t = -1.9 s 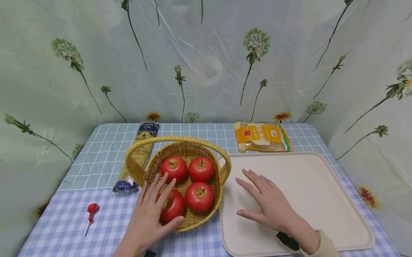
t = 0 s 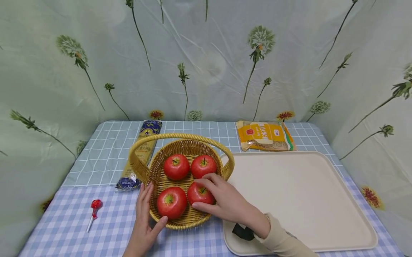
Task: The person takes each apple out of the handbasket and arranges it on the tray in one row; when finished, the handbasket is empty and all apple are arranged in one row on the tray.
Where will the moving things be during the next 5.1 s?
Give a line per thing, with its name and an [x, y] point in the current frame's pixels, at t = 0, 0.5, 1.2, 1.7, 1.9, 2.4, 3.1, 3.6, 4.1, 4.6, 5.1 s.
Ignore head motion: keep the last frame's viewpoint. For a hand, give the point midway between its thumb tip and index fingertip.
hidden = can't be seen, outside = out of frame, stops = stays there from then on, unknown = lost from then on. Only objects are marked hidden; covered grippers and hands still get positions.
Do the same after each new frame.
red apple: [200, 195] [200, 196] [200, 195] [199, 196] [199, 196] [199, 193] [199, 190] [202, 190] [210, 198] [221, 199] [240, 196]
right hand: [191, 196] [189, 196] [190, 194] [189, 195] [189, 195] [189, 193] [189, 188] [193, 189] [202, 198] [215, 198] [238, 192]

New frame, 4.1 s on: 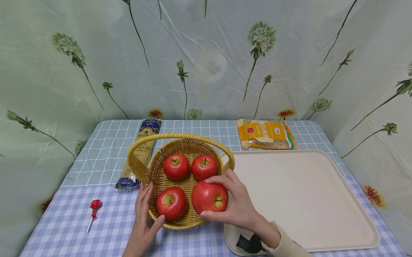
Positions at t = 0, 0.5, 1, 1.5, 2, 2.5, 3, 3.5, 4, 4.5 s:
red apple: [210, 198] [221, 200] [240, 196] [255, 185] [255, 180] [253, 181] [250, 183] stops
right hand: [202, 198] [216, 199] [238, 192] [253, 181] [251, 174] [247, 175] [244, 177] stops

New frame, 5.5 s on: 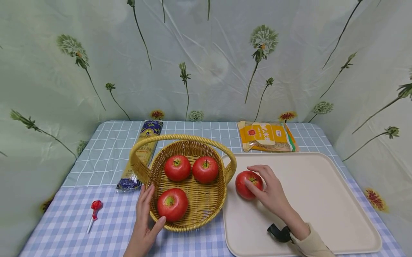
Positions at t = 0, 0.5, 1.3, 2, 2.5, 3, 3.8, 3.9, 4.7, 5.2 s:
right hand: [245, 177] [241, 186] [198, 198] [172, 201] [166, 205] [169, 208] [166, 210] [166, 210] [168, 209] [170, 203]

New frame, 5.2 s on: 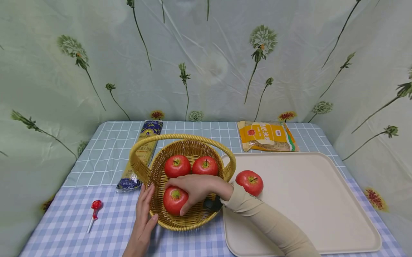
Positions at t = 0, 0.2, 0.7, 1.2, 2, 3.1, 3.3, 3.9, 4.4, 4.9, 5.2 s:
red apple: [176, 200] [178, 200] [177, 200] [177, 201] [185, 193] [214, 195] [223, 192] [254, 179] [267, 170] [275, 167] [278, 169]
right hand: [170, 202] [171, 204] [169, 203] [168, 204] [178, 193] [210, 194] [219, 190] [253, 177] [267, 167] [276, 164] [279, 166]

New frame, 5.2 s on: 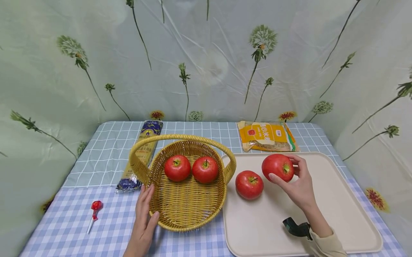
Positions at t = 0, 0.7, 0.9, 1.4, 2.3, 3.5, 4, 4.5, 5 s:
red apple: [278, 169] [278, 173] [277, 174] [277, 179] [276, 181] stops
right hand: [279, 166] [279, 169] [279, 170] [278, 174] [276, 177] [273, 175] [274, 175] [278, 172] [274, 172]

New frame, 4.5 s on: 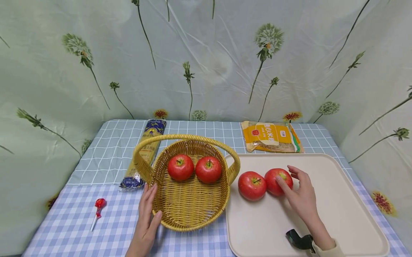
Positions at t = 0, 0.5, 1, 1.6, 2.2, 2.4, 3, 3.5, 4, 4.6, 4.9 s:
red apple: [209, 170] [209, 170] [209, 170] [209, 170] [209, 170] [209, 170] [209, 170] [209, 170] [206, 171] [205, 175] [204, 177]
right hand: [283, 173] [279, 173] [265, 176] [239, 186] [208, 189] [198, 185] [189, 169] [191, 172] [195, 172] [194, 177] [193, 178]

